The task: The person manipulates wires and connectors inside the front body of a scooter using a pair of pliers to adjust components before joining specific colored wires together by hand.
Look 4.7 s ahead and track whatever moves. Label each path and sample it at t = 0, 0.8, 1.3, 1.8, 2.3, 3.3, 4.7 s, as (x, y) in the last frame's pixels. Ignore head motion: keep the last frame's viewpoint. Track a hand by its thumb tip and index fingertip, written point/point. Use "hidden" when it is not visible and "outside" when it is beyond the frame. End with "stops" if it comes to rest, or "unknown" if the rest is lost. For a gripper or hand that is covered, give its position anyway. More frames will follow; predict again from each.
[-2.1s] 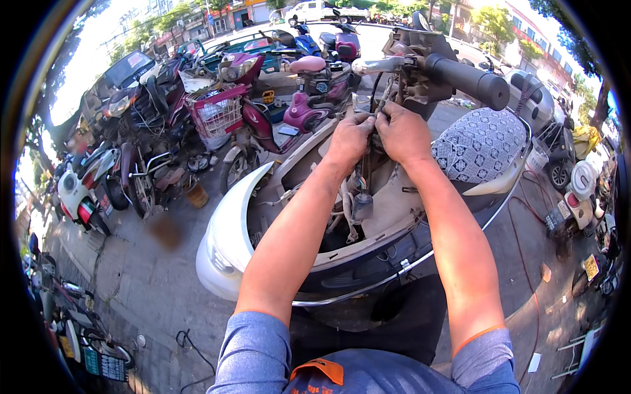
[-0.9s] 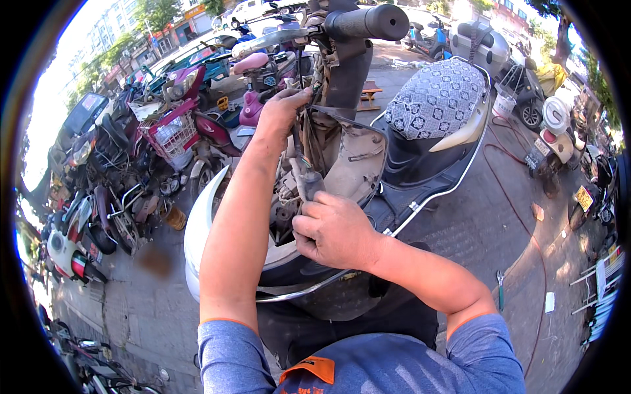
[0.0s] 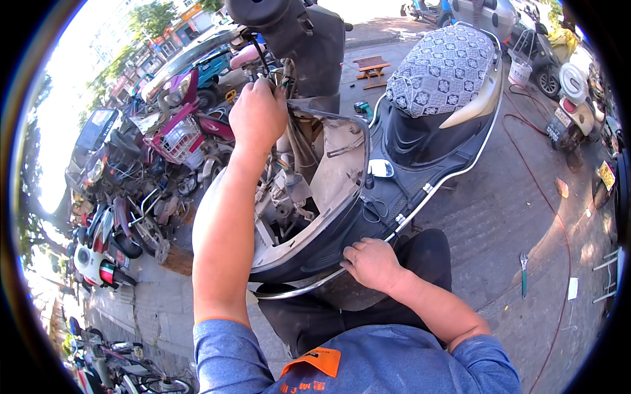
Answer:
large metal loop-handled scissors: (373, 208) (373, 208) (373, 208) (373, 208) (373, 208) (364, 206) (325, 97)
black wiring harness with connector boot: (284, 146) (280, 141) (292, 135) (301, 131) (294, 133) (286, 134) (318, 130)
left hand: (281, 90)/(270, 91) (271, 102)/(272, 103) (285, 91)/(292, 84) (291, 99)/(287, 91) (286, 82)/(293, 84) (273, 96)/(288, 86) (302, 97)/(304, 82)
right hand: (348, 266)/(353, 258) (305, 199)/(311, 192) (298, 84)/(309, 83) (298, 81)/(305, 81) (296, 87)/(303, 84) (374, 211)/(377, 208) (342, 115)/(359, 87)

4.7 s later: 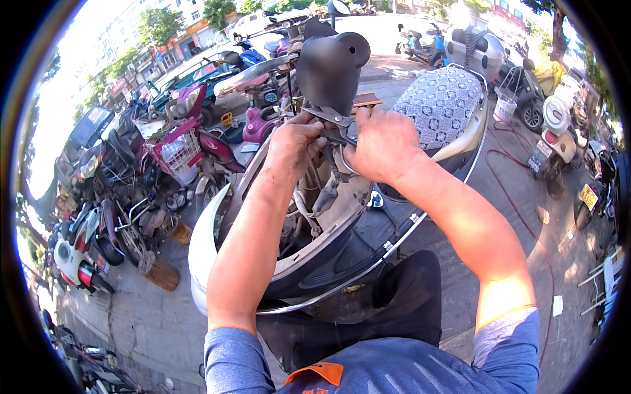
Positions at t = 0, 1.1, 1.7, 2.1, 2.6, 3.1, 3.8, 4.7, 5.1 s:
large metal loop-handled scissors: (347, 127) (359, 117) (360, 137) (357, 137) (343, 141) (341, 144) (341, 147) (332, 151) (319, 152)
black wiring harness with connector boot: (329, 156) (330, 155) (329, 154) (328, 153) (328, 153) (327, 153) (324, 150) (311, 151) (306, 147)
left hand: (319, 125)/(322, 113) (317, 124)/(311, 112) (319, 122)/(318, 111) (323, 123)/(319, 111) (323, 123)/(324, 113) (320, 125)/(321, 114) (315, 120)/(320, 112) (303, 107)/(300, 108) (305, 105)/(304, 108)
right hand: (353, 145)/(369, 122) (370, 120)/(376, 107) (357, 120)/(366, 160) (353, 118)/(356, 155) (334, 131)/(348, 172) (335, 134)/(338, 159) (335, 146)/(338, 165) (330, 137)/(324, 164) (314, 143)/(313, 178)

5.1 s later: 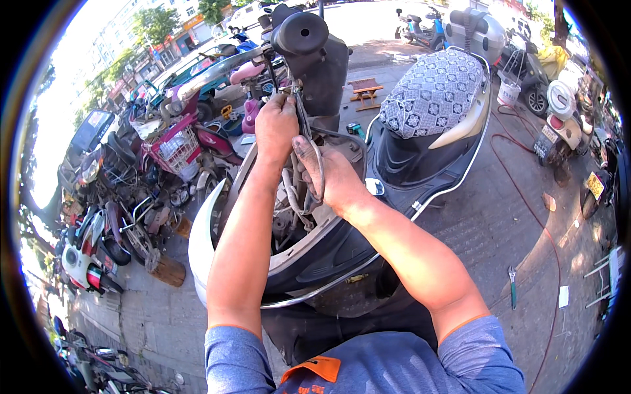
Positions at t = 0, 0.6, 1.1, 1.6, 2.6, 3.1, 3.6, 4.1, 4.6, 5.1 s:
large metal loop-handled scissors: (307, 144) (301, 146) (322, 142) (317, 147) (327, 126) (342, 113) (360, 125) (361, 204) (338, 169) (322, 143)
black wiring harness with connector boot: (296, 139) (289, 146) (303, 146) (302, 149) (306, 150) (306, 150) stops
left hand: (291, 96)/(291, 99) (283, 99)/(284, 100) (293, 96)/(294, 99) (290, 100)/(293, 102) (292, 99)/(295, 101) (292, 99)/(297, 104) (298, 100)/(290, 97) (284, 103)/(280, 99) (289, 105)/(288, 104) (298, 108)/(301, 106)
right hand: (298, 136)/(300, 172) (289, 145)/(297, 168) (312, 140)/(314, 162) (319, 134)/(310, 168) (318, 112)/(325, 142) (334, 129)/(355, 128) (353, 135)/(376, 154) (361, 216)/(361, 233) (324, 183)/(321, 195) (322, 133)/(315, 164)

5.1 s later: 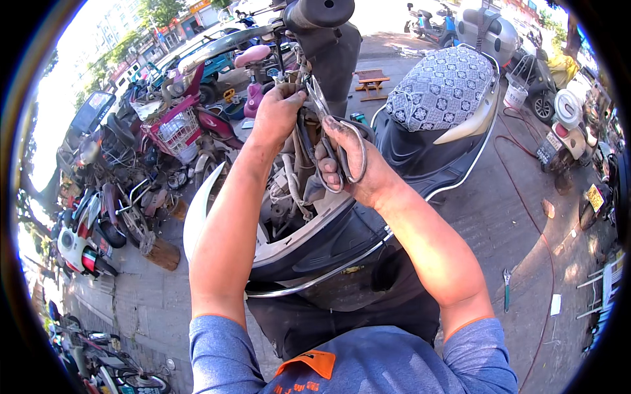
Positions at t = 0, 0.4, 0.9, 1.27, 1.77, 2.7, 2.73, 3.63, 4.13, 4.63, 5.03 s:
large metal loop-handled scissors: (329, 129) (326, 128) (318, 127) (315, 129) (312, 127) (324, 133) (326, 132) (333, 134) (336, 138) (326, 134) (321, 136)
black wiring harness with connector boot: (306, 138) (309, 140) (309, 141) (305, 143) (302, 142) (302, 135) (302, 135) (293, 124) (298, 127) (302, 133) (303, 134)
left hand: (305, 92)/(307, 90) (306, 94)/(302, 91) (304, 96)/(299, 91) (302, 96)/(299, 91) (298, 96)/(296, 92) (301, 82)/(291, 83) (301, 82)/(291, 84) (292, 77)/(288, 80) (284, 87)/(290, 94) (299, 94)/(302, 92) (300, 95)/(304, 93)
right hand: (330, 118)/(321, 150) (334, 115)/(325, 149) (324, 115)/(319, 140) (317, 110)/(310, 133) (321, 107)/(307, 132) (318, 130)/(307, 157) (319, 129)/(308, 157) (323, 129)/(311, 165) (326, 128)/(311, 161) (323, 120)/(310, 146) (320, 126)/(310, 148)

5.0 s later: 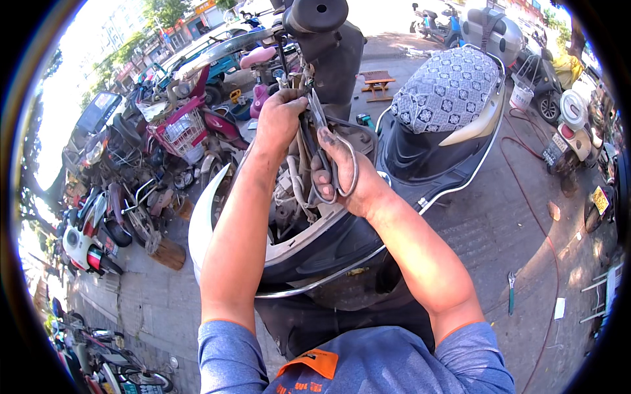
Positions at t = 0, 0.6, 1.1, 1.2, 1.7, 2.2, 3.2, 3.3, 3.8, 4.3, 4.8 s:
large metal loop-handled scissors: (323, 140) (313, 136) (344, 136) (330, 143) (319, 139) (327, 160) (386, 210) (381, 206) (372, 199) stops
black wiring harness with connector boot: (307, 137) (302, 138) (308, 144) (305, 142) (302, 140) (310, 141) (298, 139) (293, 141) (299, 141) (312, 133) (322, 135)
left hand: (303, 97)/(307, 96) (301, 98)/(304, 93) (300, 101)/(299, 96) (299, 100)/(298, 95) (300, 102)/(299, 97) (305, 97)/(295, 89) (285, 90)/(291, 92) (286, 92)/(291, 93) (286, 94)/(287, 97) (300, 92)/(305, 98) (301, 94)/(305, 99)
right hand: (322, 130)/(313, 151) (304, 128)/(303, 152) (327, 133)/(326, 153) (320, 135)/(318, 156) (315, 123)/(311, 154) (329, 143)/(318, 175) (374, 215)/(384, 217) (377, 215)/(384, 212) (390, 184)/(393, 177) (314, 87)/(314, 83) (309, 85)/(313, 83)

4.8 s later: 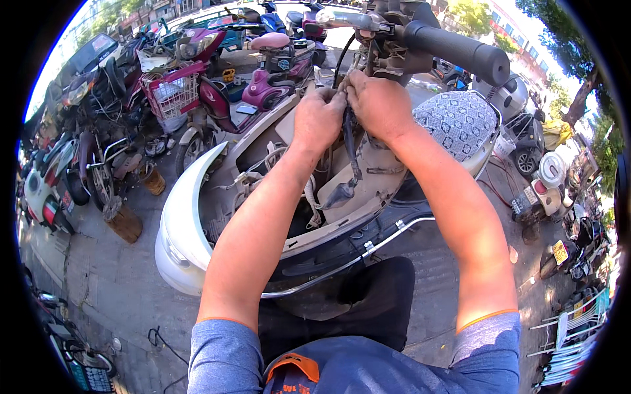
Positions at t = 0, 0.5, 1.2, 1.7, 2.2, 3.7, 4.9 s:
black wiring harness with connector boot: (349, 140) (344, 137) (352, 138) (343, 140) (347, 142) (336, 139) (341, 144)
right hand: (354, 88)/(357, 87) (368, 106)/(374, 105) (361, 96)/(365, 92) (358, 99)/(361, 95) (361, 98)/(365, 95) (356, 100)/(358, 94) (353, 96)/(357, 92)

